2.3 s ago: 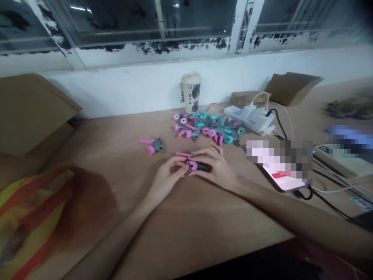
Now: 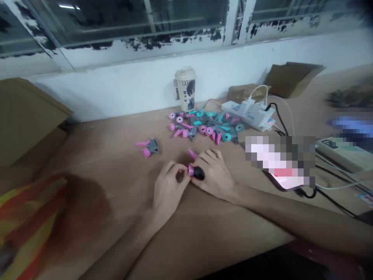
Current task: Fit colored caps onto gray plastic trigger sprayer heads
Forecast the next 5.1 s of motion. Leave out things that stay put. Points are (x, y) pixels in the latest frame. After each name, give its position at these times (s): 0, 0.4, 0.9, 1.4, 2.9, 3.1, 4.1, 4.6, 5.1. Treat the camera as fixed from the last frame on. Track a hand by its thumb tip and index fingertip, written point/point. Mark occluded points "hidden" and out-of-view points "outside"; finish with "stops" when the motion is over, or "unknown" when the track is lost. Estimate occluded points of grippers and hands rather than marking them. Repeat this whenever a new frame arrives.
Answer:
gray trigger sprayer head with pink cap: (196, 170) (200, 160) (198, 162) (196, 165) (197, 167) (198, 164) (167, 150) (159, 148) (159, 148)
small white round gasket: hidden (179, 161) (186, 163) (190, 167) hidden hidden hidden hidden hidden
left hand: (185, 171)/(185, 175) (176, 161)/(178, 165) (183, 164)/(185, 168) (185, 170)/(185, 172) (189, 173)/(189, 179) (188, 172)/(192, 178) (164, 156)/(160, 148) (167, 157)/(163, 148) (175, 130)/(178, 124)
right hand: (191, 173)/(193, 169) (192, 168)/(195, 159) (192, 172)/(191, 160) (190, 174)/(189, 163) (190, 176)/(191, 167) (191, 174)/(192, 165) (187, 179)/(190, 159) (190, 172)/(194, 162) (193, 164)/(195, 161)

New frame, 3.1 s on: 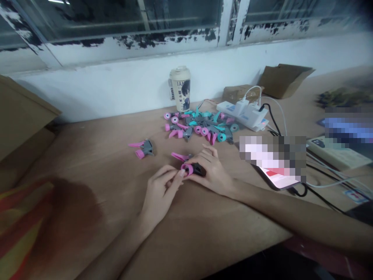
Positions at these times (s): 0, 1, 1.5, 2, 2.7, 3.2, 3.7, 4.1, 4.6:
gray trigger sprayer head with pink cap: (192, 167) (161, 153) (151, 151) stops
gray trigger sprayer head with pink cap: (173, 128) (173, 128) (173, 128) (172, 130) (189, 182) (192, 178) stops
left hand: (183, 175)/(187, 180) (159, 158)/(154, 150) (162, 159)/(157, 150) (170, 131)/(173, 125) (186, 174)/(182, 170) (185, 176)/(183, 170) (186, 179)/(178, 176) (185, 179)/(180, 175) (181, 179)/(184, 183)
right hand: (186, 176)/(187, 167) (181, 182)/(185, 161) (185, 174)/(189, 164) (188, 166)/(190, 163) (181, 195)/(176, 170) (184, 181)/(179, 166) (184, 186)/(180, 177) (186, 183)/(183, 175) (188, 178)/(186, 173)

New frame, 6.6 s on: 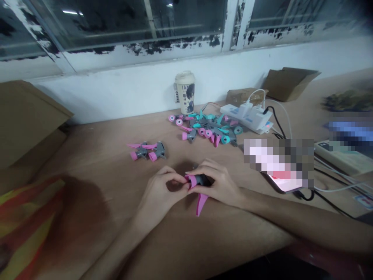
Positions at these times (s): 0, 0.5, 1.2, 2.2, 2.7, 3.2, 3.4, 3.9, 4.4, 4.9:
gray trigger sprayer head with pink cap: (198, 184) (199, 178) (197, 178) (169, 154) (157, 146) (148, 147) (144, 148) stops
gray trigger sprayer head with pink cap: (189, 135) (189, 135) (189, 135) (189, 135) (189, 135) (189, 135) (189, 133) (199, 162) (199, 169) (200, 168)
gray trigger sprayer head with pink cap: (138, 152) (138, 152) (138, 152) (138, 152) (127, 154) (117, 156) (122, 155) stops
left hand: (187, 186)/(187, 187) (187, 179)/(192, 181) (189, 185)/(190, 183) (160, 150)/(157, 143) (156, 146)/(153, 140) (151, 139)/(151, 132) (184, 137)/(184, 130) (198, 166)/(192, 160) (196, 172)/(192, 166) (195, 171)/(193, 167)
right hand: (189, 192)/(188, 177) (191, 184)/(191, 169) (192, 184)/(189, 171) (191, 176)/(194, 147) (192, 168)/(192, 156) (193, 165)/(192, 156) (194, 161)/(195, 154) (195, 168)/(190, 157) (192, 178)/(187, 166) (193, 178)/(188, 166)

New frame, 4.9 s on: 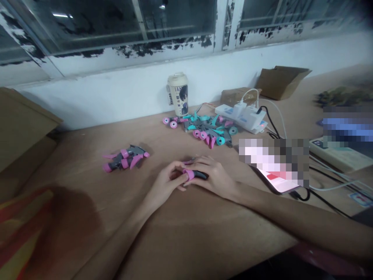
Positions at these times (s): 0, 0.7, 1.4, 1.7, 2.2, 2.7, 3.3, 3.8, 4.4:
gray trigger sprayer head with pink cap: (195, 173) (193, 174) (198, 166) (198, 169) (199, 170) (197, 170) (197, 171) (197, 168) (197, 163)
small white round gasket: hidden hidden (192, 167) (192, 169) (192, 172) (190, 171) hidden hidden (183, 171)
left hand: (190, 176)/(188, 171) (191, 175)/(188, 170) (186, 177)/(187, 171) (187, 178)/(190, 168) (186, 175)/(192, 170) (181, 173)/(188, 171) (186, 178)/(190, 176) (188, 174)/(190, 172) (176, 171)/(182, 171)
right hand: (188, 183)/(182, 171) (186, 183)/(181, 171) (191, 175)/(191, 163) (191, 176)/(191, 165) (190, 177)/(193, 172) (187, 179)/(191, 171) (190, 179)/(191, 174) (187, 177)/(190, 172) (189, 174)/(192, 163)

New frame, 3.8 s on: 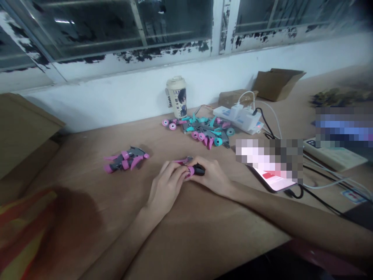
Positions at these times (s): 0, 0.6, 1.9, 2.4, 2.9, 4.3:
gray trigger sprayer head with pink cap: (195, 168) (195, 163) (194, 170) (196, 170) (194, 168) (178, 168)
small white round gasket: hidden (182, 171) (188, 171) (186, 173) (190, 169) (181, 169)
left hand: (186, 174)/(189, 172) (175, 171)/(180, 170) (185, 175)/(187, 172) (186, 176)/(187, 175) (188, 175)/(189, 175) (181, 173)/(182, 162)
right hand: (185, 177)/(189, 172) (187, 173)/(190, 163) (188, 175)/(189, 170) (188, 177)/(189, 173) (189, 176)/(191, 169) (187, 180)/(188, 165)

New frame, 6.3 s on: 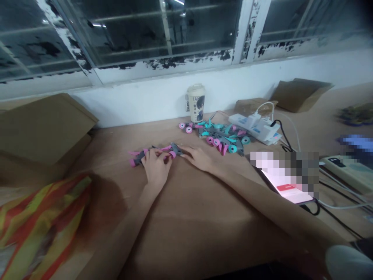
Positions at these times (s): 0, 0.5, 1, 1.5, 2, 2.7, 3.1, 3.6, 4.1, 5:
gray trigger sprayer head with pink cap: (174, 151) (157, 149) stops
gray trigger sprayer head with pink cap: (137, 159) (124, 160) stops
gray trigger sprayer head with pink cap: (220, 145) (220, 145) (220, 144) (213, 156) (206, 177) (208, 178) (209, 176) (213, 171) (215, 165) (214, 169)
small white round gasket: hidden hidden hidden (207, 153) hidden hidden hidden hidden (196, 161) (207, 169)
left hand: (169, 157)/(169, 156) (155, 155)/(152, 154) (190, 167)/(192, 163) (193, 167)/(193, 164) (202, 178)/(202, 172) (203, 180)/(203, 174) (202, 175)/(203, 168) (203, 173)/(205, 174) (194, 161)/(195, 164) (205, 172)/(203, 173)
right hand: (182, 156)/(177, 148) (165, 157)/(160, 151) (215, 146)/(213, 135) (207, 160)/(204, 150) (197, 185)/(195, 173) (197, 190)/(196, 176) (201, 180)/(200, 172) (206, 173)/(206, 169) (205, 172)/(206, 161) (204, 180)/(202, 166)

